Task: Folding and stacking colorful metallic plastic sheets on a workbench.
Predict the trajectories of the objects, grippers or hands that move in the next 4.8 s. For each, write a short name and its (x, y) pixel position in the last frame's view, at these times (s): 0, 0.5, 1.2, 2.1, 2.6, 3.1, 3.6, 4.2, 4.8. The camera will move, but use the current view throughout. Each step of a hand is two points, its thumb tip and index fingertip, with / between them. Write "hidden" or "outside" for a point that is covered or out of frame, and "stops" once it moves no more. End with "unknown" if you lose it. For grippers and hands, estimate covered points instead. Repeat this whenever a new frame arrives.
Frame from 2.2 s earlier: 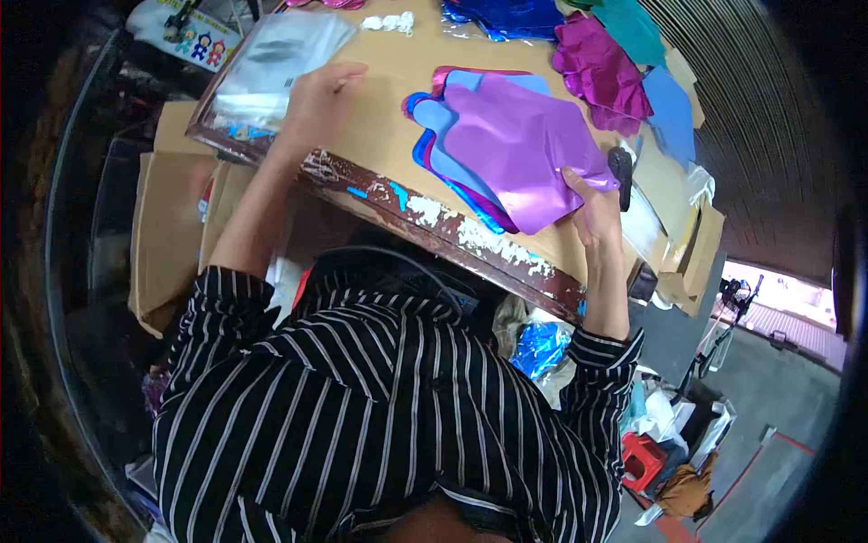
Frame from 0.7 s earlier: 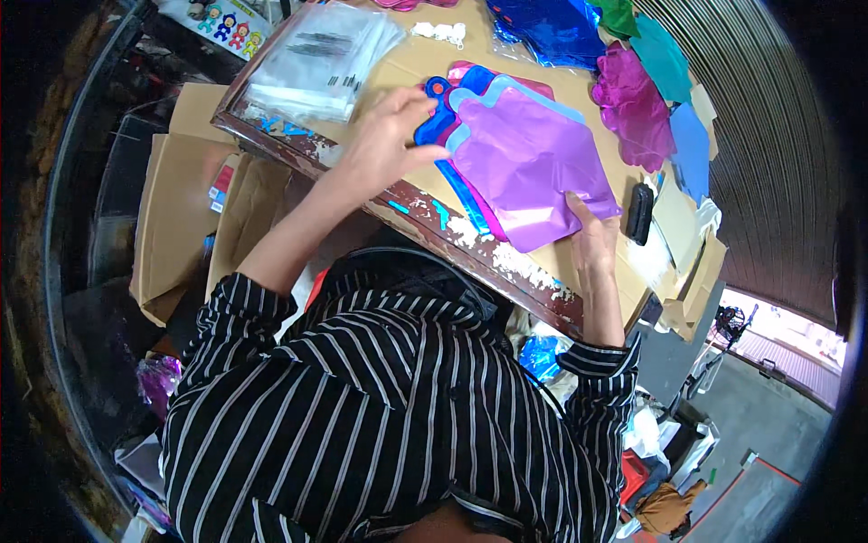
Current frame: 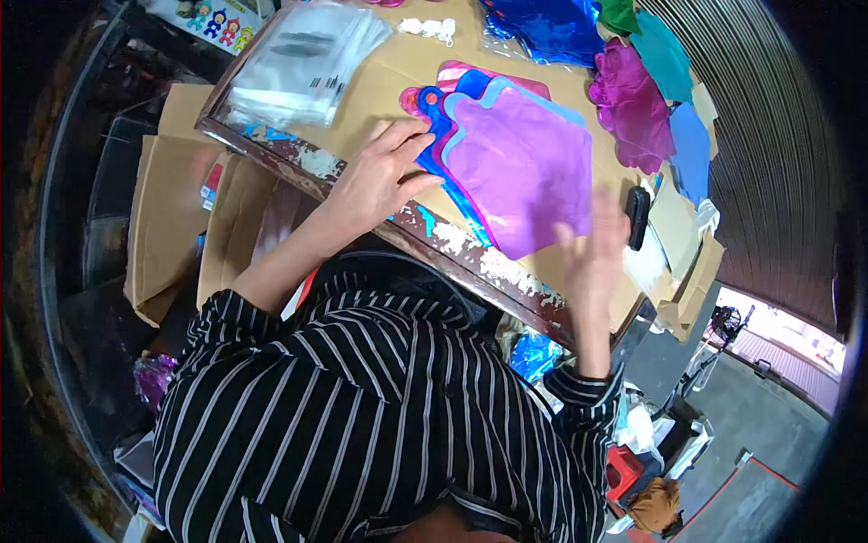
green foil sheet: (618, 15) (618, 15) (618, 15) outside (603, 12) (613, 6) outside (636, 67) (585, 232)
left hand: (432, 181)/(432, 138) (510, 105)/(524, 88) (577, 262)/(579, 260) (599, 23)/(596, 20) outside outside unknown
right hand: (557, 223)/(594, 189) (550, 208)/(580, 172) (571, 214)/(586, 194) (571, 222)/(583, 203) (616, 169)/(623, 144) (583, 10)/(592, 0) (583, 16)/(589, 9) (694, 126)/(663, 92) (609, 279)/(619, 256)

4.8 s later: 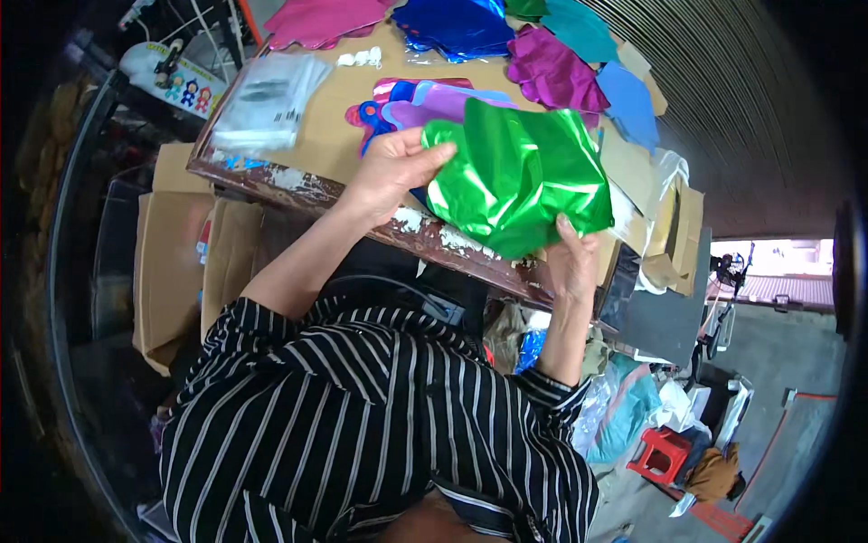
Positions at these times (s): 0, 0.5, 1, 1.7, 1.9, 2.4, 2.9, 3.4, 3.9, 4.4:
green foil sheet: (518, 176) (510, 197) (480, 153) (485, 165) (486, 164) (487, 161) (477, 164) stops
left hand: (448, 146)/(460, 141) (435, 175)/(428, 188) (389, 159)/(386, 135) (397, 180)/(396, 153) (398, 178)/(395, 154) (398, 176)/(397, 152) (397, 177)/(395, 152) (407, 199)/(419, 186) (562, 46)/(559, 44) (584, 60)/(579, 56)
right hand: (564, 222)/(569, 200) (581, 230)/(577, 229) (550, 172)/(545, 179) (552, 175)/(548, 181) (552, 175)/(548, 179) (555, 178)/(557, 174) (493, 199)/(491, 175) (571, 179)/(572, 162) (544, 188)/(547, 176) (536, 197)/(544, 181)

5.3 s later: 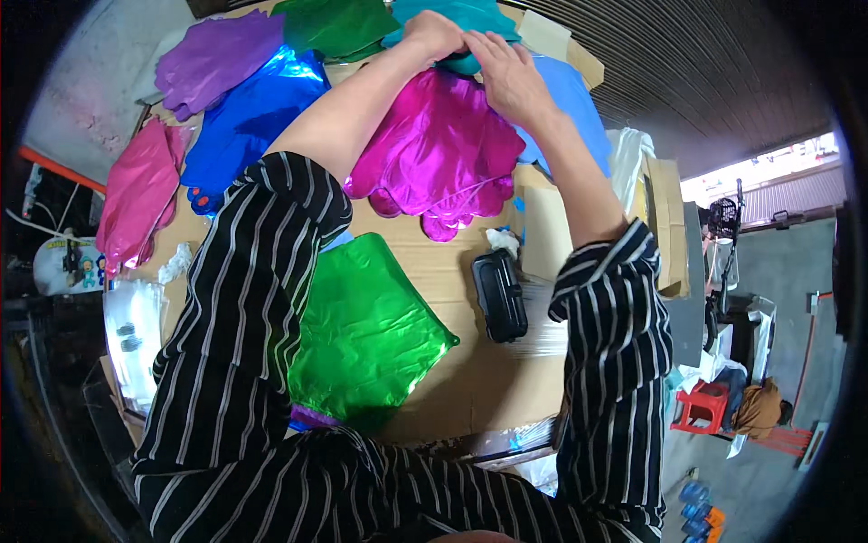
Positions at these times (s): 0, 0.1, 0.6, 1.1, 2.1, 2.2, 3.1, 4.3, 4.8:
teal foil sheet: (461, 16) (454, 15) (462, 16) (467, 21) (333, 299) (337, 321) (336, 373) (309, 381) (309, 381)
left hand: (464, 45)/(454, 41) (449, 47)/(445, 40) (451, 7)/(454, 2) (447, 13)/(446, 13) (302, 362)/(300, 357) (305, 376)/(302, 373) (289, 413)/(272, 388) (294, 413)/(274, 378) (295, 412)/(275, 378)
right hand: (482, 70)/(465, 34) (476, 66)/(457, 32) (455, 51)/(444, 26) (441, 55)/(446, 37) (606, 172)/(510, 145) (604, 196)/(507, 182) (474, 333)/(477, 338) (477, 345)/(488, 342) (351, 389)/(337, 343)

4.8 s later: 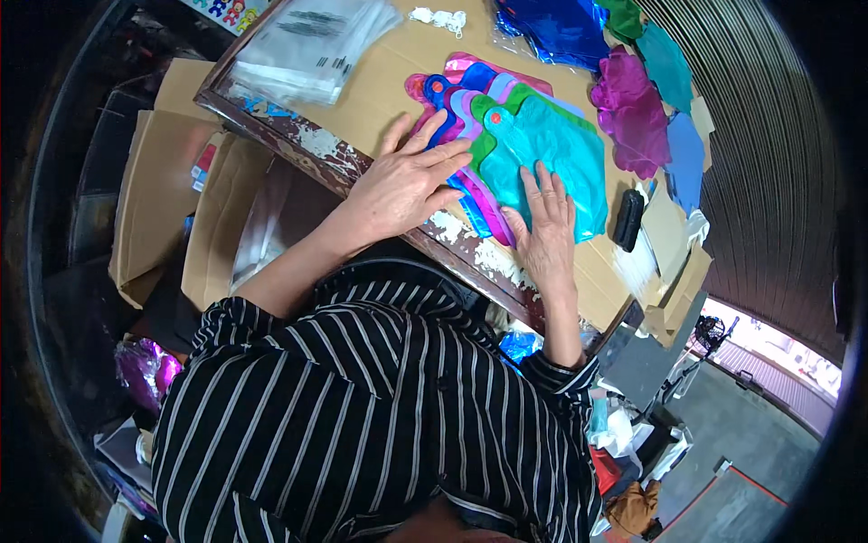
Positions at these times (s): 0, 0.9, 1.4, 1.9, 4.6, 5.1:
stack of pink and blue foil sheets: (442, 111) (442, 111) (442, 111) (451, 142) stops
left hand: (452, 196)/(464, 156) (453, 196)/(462, 158) (407, 86)/(416, 77) (404, 80)/(427, 68) (449, 101)/(449, 52) (453, 107)/(449, 56)

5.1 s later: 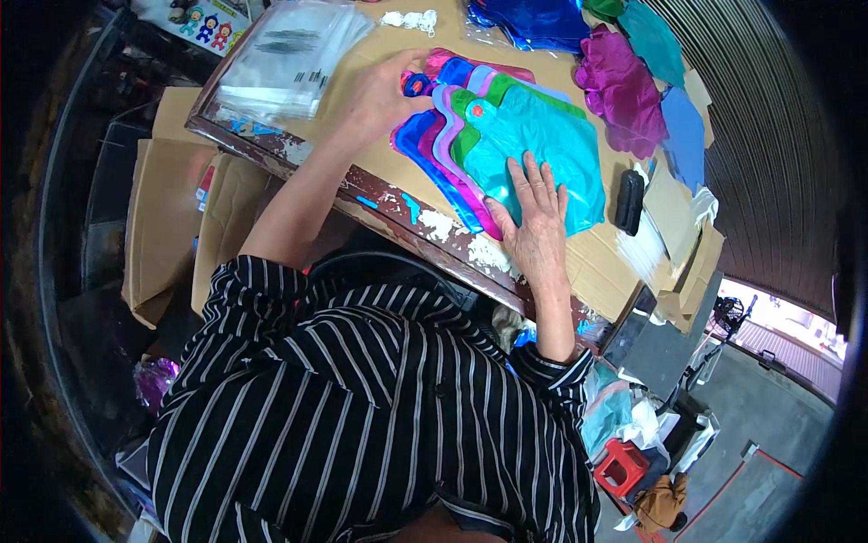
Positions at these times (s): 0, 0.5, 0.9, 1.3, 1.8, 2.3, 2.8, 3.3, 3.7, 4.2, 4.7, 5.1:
light purple foil sheet: (446, 140) (446, 140) (446, 140) (446, 140) (446, 140) (446, 140) (446, 140) (422, 127) (420, 124) hidden hidden hidden
green foil sheet: (465, 140) (465, 140) (465, 140) (465, 140) (465, 140) (465, 140) (465, 140) (432, 120) (430, 115) hidden hidden hidden
teal foil sheet: (534, 152) (534, 152) (534, 152) (534, 152) (534, 152) (534, 152) (534, 152) (505, 142) (502, 137) (494, 133) (519, 154) (518, 153)
stack of pink and blue foil sheets: (419, 134) (417, 133) (421, 132) (421, 129) (424, 127) (407, 117) (408, 121) (412, 126) (413, 129) (471, 136) (478, 139) (479, 140)
left hand: (436, 105)/(427, 55) (436, 106)/(429, 54) (437, 97)/(428, 50) (441, 90)/(430, 46) (440, 95)/(428, 54) (415, 84)/(410, 46) (390, 81)/(394, 52) (391, 123)/(398, 104) (391, 127)/(400, 108) (383, 127)/(393, 107) (394, 103)/(427, 68) (390, 105)/(423, 72)

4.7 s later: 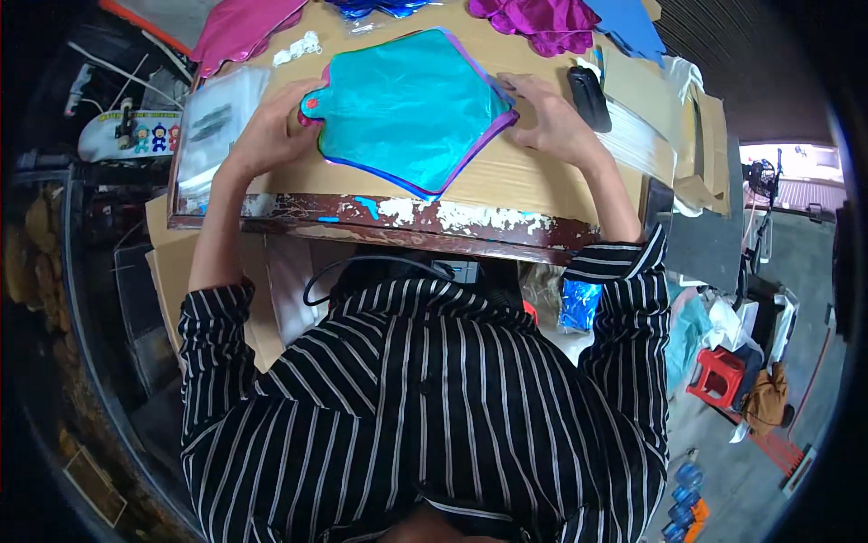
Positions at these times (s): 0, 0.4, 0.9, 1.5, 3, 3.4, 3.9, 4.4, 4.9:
left hand: (317, 125)/(326, 82) (315, 128)/(325, 86) (316, 126)/(328, 88) (313, 125)/(322, 86) (323, 122)/(322, 86) (317, 121)/(319, 87) (321, 123)/(321, 88) (326, 119)/(326, 80) (306, 129)/(307, 104)
right hand: (513, 125)/(503, 76) (514, 118)/(503, 75) (516, 121)/(506, 92) (510, 111)/(503, 87) (516, 115)/(499, 76) (513, 101)/(487, 69) (515, 103)/(497, 73) (518, 97)/(506, 80) (516, 110)/(496, 83)

